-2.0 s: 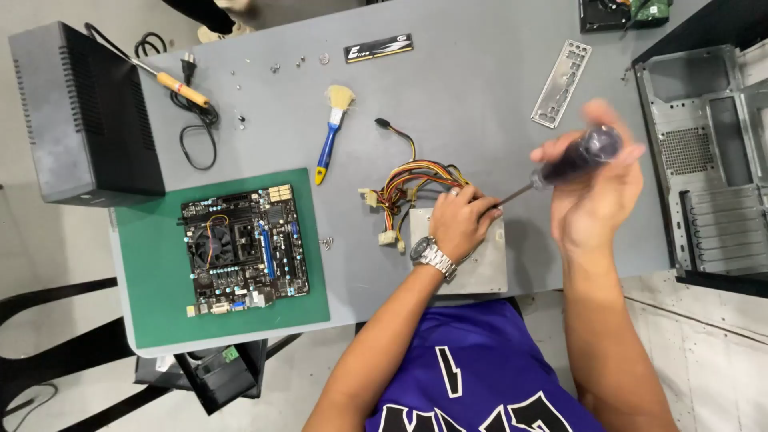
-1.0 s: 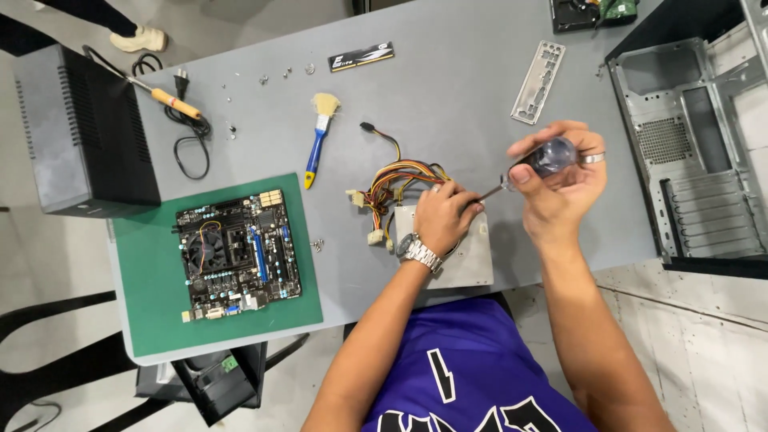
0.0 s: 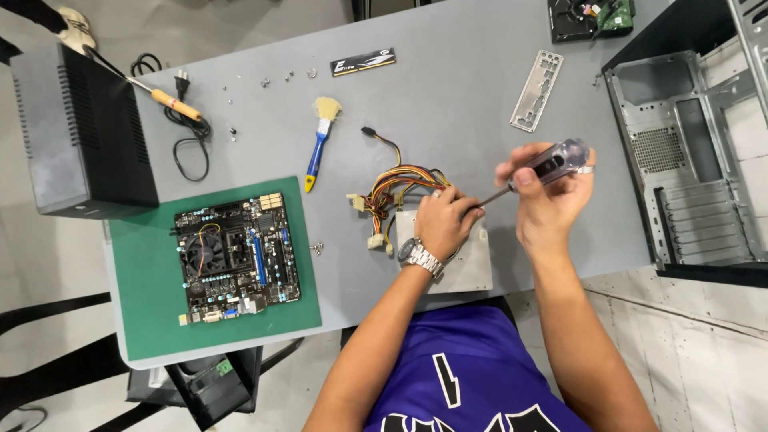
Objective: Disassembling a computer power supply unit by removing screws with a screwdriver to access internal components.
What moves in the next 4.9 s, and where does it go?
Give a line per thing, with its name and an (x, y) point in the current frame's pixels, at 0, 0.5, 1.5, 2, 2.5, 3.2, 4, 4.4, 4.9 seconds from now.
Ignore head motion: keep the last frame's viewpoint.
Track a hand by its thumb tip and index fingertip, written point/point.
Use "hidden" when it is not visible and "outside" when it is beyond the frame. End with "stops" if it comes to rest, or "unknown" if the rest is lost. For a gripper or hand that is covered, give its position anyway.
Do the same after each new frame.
screwdriver with dark translucent handle: (538, 172) (544, 174) (535, 157) (533, 171) (540, 175) (554, 142) (486, 170) (463, 173) (408, 220)
left hand: (482, 212)/(478, 206) (482, 209)/(480, 205) (486, 210)/(480, 206) (485, 212)/(481, 206) (488, 212)/(478, 208) (400, 237)/(397, 241) (388, 252)/(385, 252) (417, 213)/(411, 208) (418, 215)/(412, 211)
right hand: (521, 166)/(543, 147) (516, 173)/(545, 156) (548, 165)/(549, 147) (511, 191)/(551, 139) (530, 192)/(535, 161) (562, 100)/(562, 114) (465, 166)/(472, 162) (440, 173)/(448, 170) (391, 194)/(405, 161)

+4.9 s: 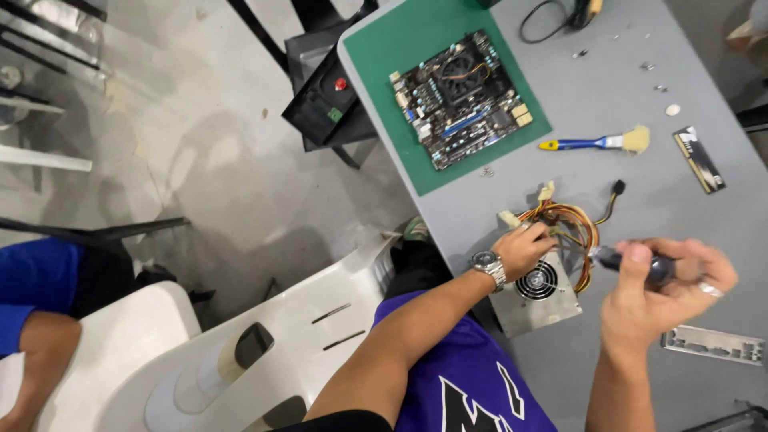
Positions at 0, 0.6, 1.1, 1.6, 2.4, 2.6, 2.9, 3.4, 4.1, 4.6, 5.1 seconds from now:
screwdriver with dark translucent handle: (620, 262) (661, 248) (661, 258) (630, 241) (668, 267) (654, 265) (661, 273) (650, 271) (638, 252) (644, 262) (620, 334)
left hand: (553, 250)/(554, 243) (590, 255)/(599, 238) (591, 255)/(597, 237) (586, 250)/(591, 234) (561, 249)/(570, 248) (580, 252)/(567, 238) (562, 248)/(563, 242) (591, 265)/(569, 240) (587, 257)/(594, 238) (581, 263)/(571, 246) (555, 244)/(557, 242)
right hand: (645, 243)/(689, 251) (652, 245)/(650, 240) (628, 248)/(668, 241) (633, 252)/(653, 237) (630, 266)/(687, 236) (623, 264)/(671, 236) (621, 273)/(675, 240) (610, 269)/(659, 238) (610, 259)/(665, 234) (607, 257)/(641, 237) (635, 335)/(629, 332)

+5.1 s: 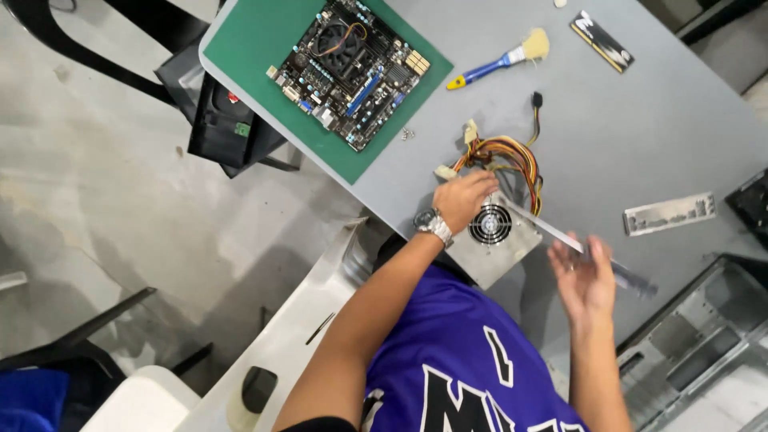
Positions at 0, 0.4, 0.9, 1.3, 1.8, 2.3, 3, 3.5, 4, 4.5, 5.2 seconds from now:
screwdriver with dark translucent handle: (583, 250) (610, 291) (572, 260) (564, 260) (575, 275) (624, 306) (678, 351) (675, 360) (703, 277) (701, 274) (656, 270)
grey power supply unit with colored cables: (487, 233) (487, 233) (515, 252) (525, 254) (552, 261) (558, 269) (546, 260) (581, 250) (572, 252) stops
left hand: (496, 186)/(497, 183) (526, 209)/(533, 202) (443, 207)/(438, 206) (459, 177)/(450, 180) (461, 201)/(455, 188) (506, 271)/(516, 246) (488, 281)/(501, 238) (554, 270)/(570, 227) (556, 260)/(576, 220) stops
right hand: (596, 245)/(590, 244) (633, 255)/(623, 269) (557, 251)/(575, 271) (552, 255)/(568, 265) (560, 274)/(578, 273) (603, 278)/(601, 293) (663, 326)/(663, 340) (664, 328)/(657, 340) (696, 245)/(690, 260) (692, 244)/(685, 258) (627, 233)/(628, 255)

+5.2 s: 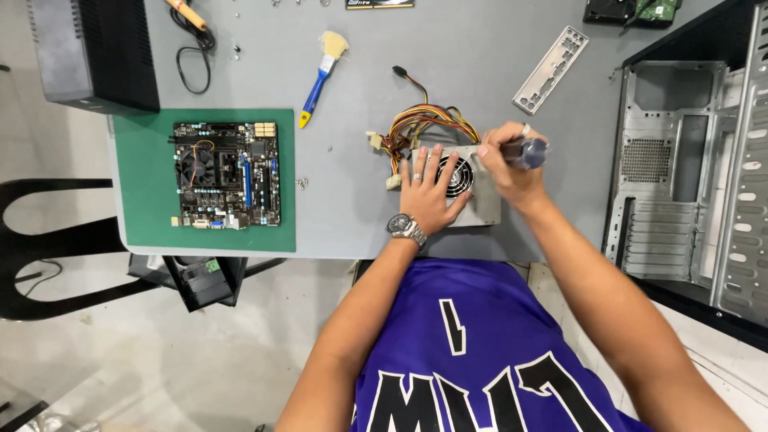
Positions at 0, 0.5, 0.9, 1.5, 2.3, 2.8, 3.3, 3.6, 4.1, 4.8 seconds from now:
screwdriver with dark translucent handle: (518, 152) (520, 133) (513, 139) (514, 122) (496, 131) (508, 128) (505, 124) (508, 132) (532, 123) (515, 122)
left hand: (470, 192)/(457, 154) (484, 158)/(481, 152) (483, 161)/(483, 147) (488, 151)/(494, 141) (480, 156)/(472, 157) (480, 159)/(472, 158) (497, 159)/(470, 147) (482, 152)/(502, 143) (498, 149)/(486, 148) (483, 157)/(474, 153)
right hand: (474, 143)/(491, 157) (478, 122)/(494, 119) (499, 130)/(519, 154) (479, 151)/(504, 134) (600, 81)/(547, 76) (487, 126)/(530, 115) (485, 119)/(506, 114) (545, 132)/(482, 124) (513, 113)/(548, 97) (501, 128)/(495, 94)

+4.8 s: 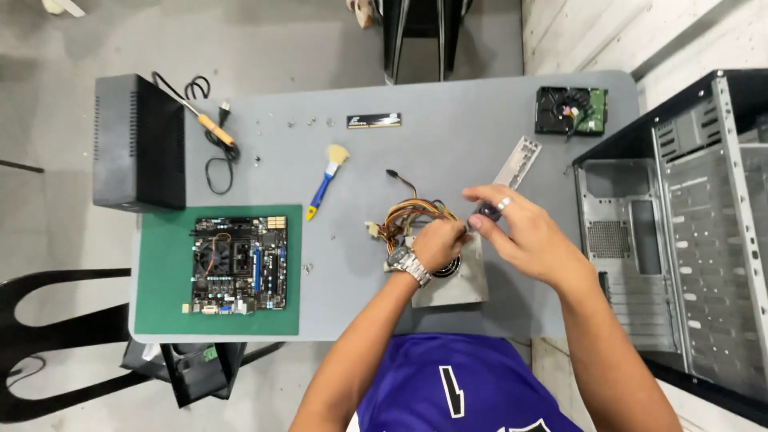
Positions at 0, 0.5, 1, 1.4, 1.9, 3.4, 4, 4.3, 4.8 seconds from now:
screwdriver with dark translucent handle: (485, 215) (495, 218) (564, 241) (541, 269) (511, 251) (444, 232) (430, 222) (419, 213) (425, 222)
left hand: (469, 239)/(461, 235) (461, 241)/(458, 238) (451, 237)/(448, 237) (348, 264)/(347, 264) (401, 268)/(395, 256) (425, 249)/(425, 242) (433, 242)/(441, 217) (424, 237)/(422, 240) (428, 241)/(417, 238)
right hand: (475, 219)/(467, 195) (491, 222)/(498, 196) (586, 238)/(620, 215) (561, 261)/(591, 248) (530, 249)/(556, 235) (447, 236)/(460, 214) (442, 223)/(436, 233) (405, 227)/(423, 188) (410, 231)/(421, 205)

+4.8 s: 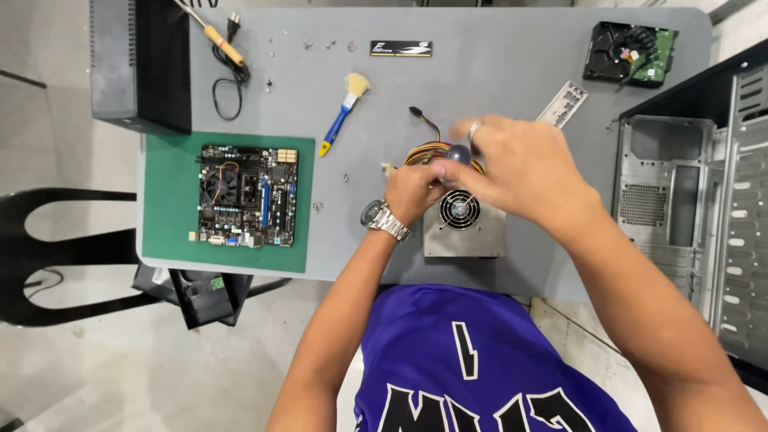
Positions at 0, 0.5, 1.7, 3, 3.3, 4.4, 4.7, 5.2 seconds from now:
screwdriver with dark translucent handle: (457, 158) (443, 172) (453, 169) (458, 161) (494, 154) (568, 201) (573, 210) (570, 212)
left hand: (449, 186)/(438, 183) (452, 189)/(438, 183) (440, 193)/(439, 188) (449, 189)/(440, 190) (442, 194)/(443, 186) (440, 191)/(428, 195) (435, 198)/(426, 205) (440, 193)/(429, 198)
right hand: (440, 166)/(455, 139) (440, 173)/(442, 142) (441, 187)/(435, 153) (433, 181)/(438, 143) (478, 163)/(494, 129) (585, 197)/(596, 180) (594, 191)/(588, 195) (584, 197)/(578, 196)

